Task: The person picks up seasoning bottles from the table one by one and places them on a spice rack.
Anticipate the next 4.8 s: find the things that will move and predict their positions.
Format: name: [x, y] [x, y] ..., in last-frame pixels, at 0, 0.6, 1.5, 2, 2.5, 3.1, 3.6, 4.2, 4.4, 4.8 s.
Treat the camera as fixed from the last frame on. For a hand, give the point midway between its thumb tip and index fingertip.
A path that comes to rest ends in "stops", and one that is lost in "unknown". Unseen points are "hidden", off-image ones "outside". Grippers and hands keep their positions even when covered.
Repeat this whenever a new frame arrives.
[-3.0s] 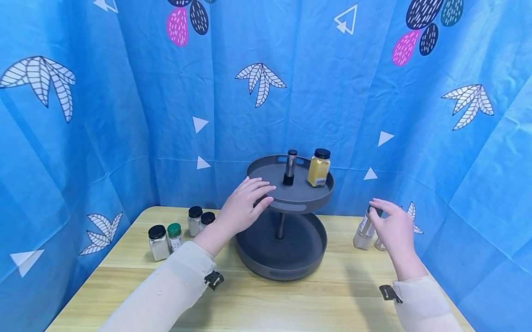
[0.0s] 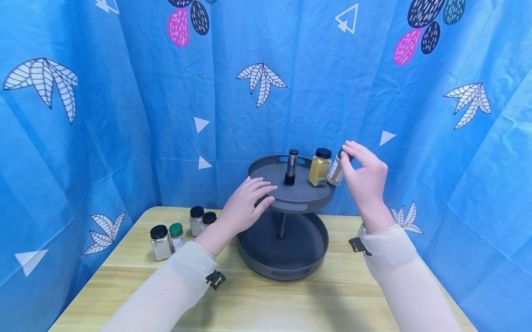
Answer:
green-capped spice bottle: [338, 169] [322, 167] [312, 174] stops
right hand: [341, 147] [322, 147] [308, 154] [305, 157] [304, 158] [305, 158] [306, 158] [314, 162] [318, 164] [327, 168]

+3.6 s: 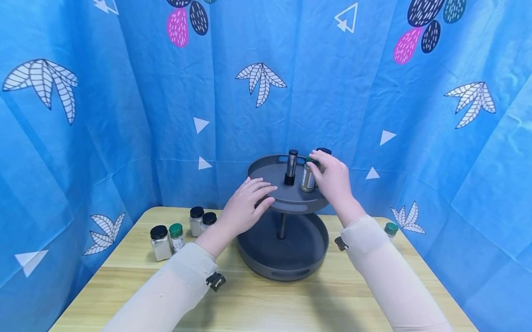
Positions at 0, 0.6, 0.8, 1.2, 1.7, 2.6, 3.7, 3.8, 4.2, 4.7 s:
right hand: [305, 158] [313, 162] [318, 164] [326, 168] [336, 174] [347, 184] [361, 200] [362, 201] [362, 205] [362, 209]

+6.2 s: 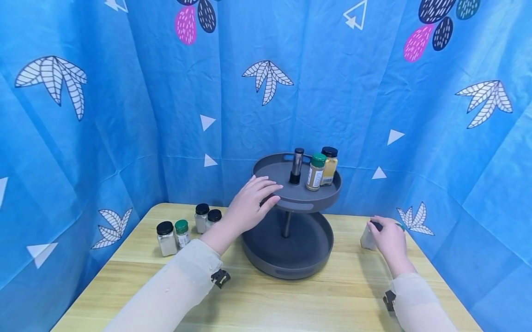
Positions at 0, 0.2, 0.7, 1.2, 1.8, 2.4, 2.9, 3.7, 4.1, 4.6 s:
black-capped square jar of pale seasoning: [368, 237] [368, 237] [368, 237] [367, 238] [367, 237] [366, 238] [367, 240] [370, 238] [369, 232] [368, 225]
right hand: [369, 221] [369, 222] [368, 223] [369, 223] [369, 223] [367, 225] [368, 227] [371, 222] [371, 216] [370, 208]

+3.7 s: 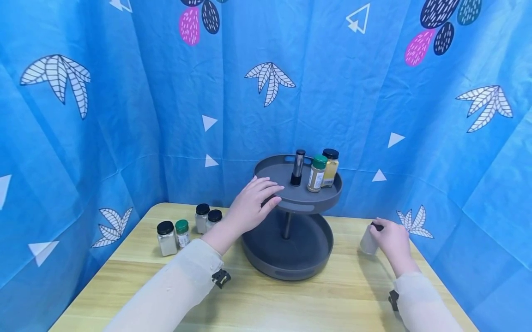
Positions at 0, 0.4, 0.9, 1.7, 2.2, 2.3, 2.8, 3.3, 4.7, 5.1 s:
black-capped square jar of pale seasoning: [370, 240] [370, 233] [368, 227] [367, 215] [367, 203] [367, 201] [366, 190] [362, 182] [342, 169] [339, 169]
right hand: [371, 224] [371, 218] [370, 210] [370, 197] [370, 185] [370, 182] [370, 170] [366, 160] [347, 147] [343, 148]

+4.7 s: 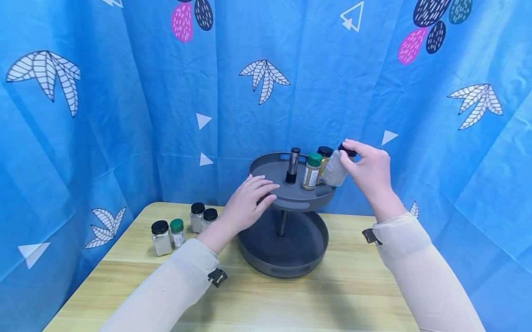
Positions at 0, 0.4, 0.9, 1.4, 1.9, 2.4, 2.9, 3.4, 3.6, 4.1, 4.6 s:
black-capped square jar of pale seasoning: [337, 167] [334, 167] [329, 170] [327, 176] stops
right hand: [341, 145] [338, 146] [332, 149] [326, 156] [323, 161] [323, 162] [324, 162] [325, 162] [326, 162] [332, 164] [340, 172]

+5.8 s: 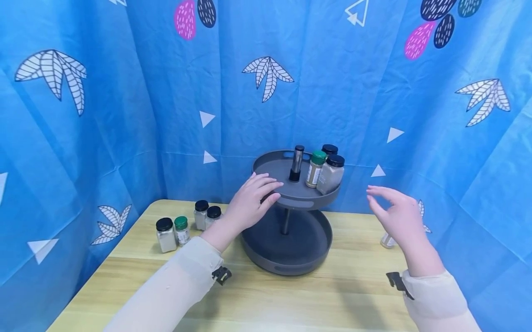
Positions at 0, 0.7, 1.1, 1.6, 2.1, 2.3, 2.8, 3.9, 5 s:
right hand: [366, 195] [376, 206] [379, 212] [384, 215] [388, 217] [389, 219] [389, 220] [389, 223] [389, 226]

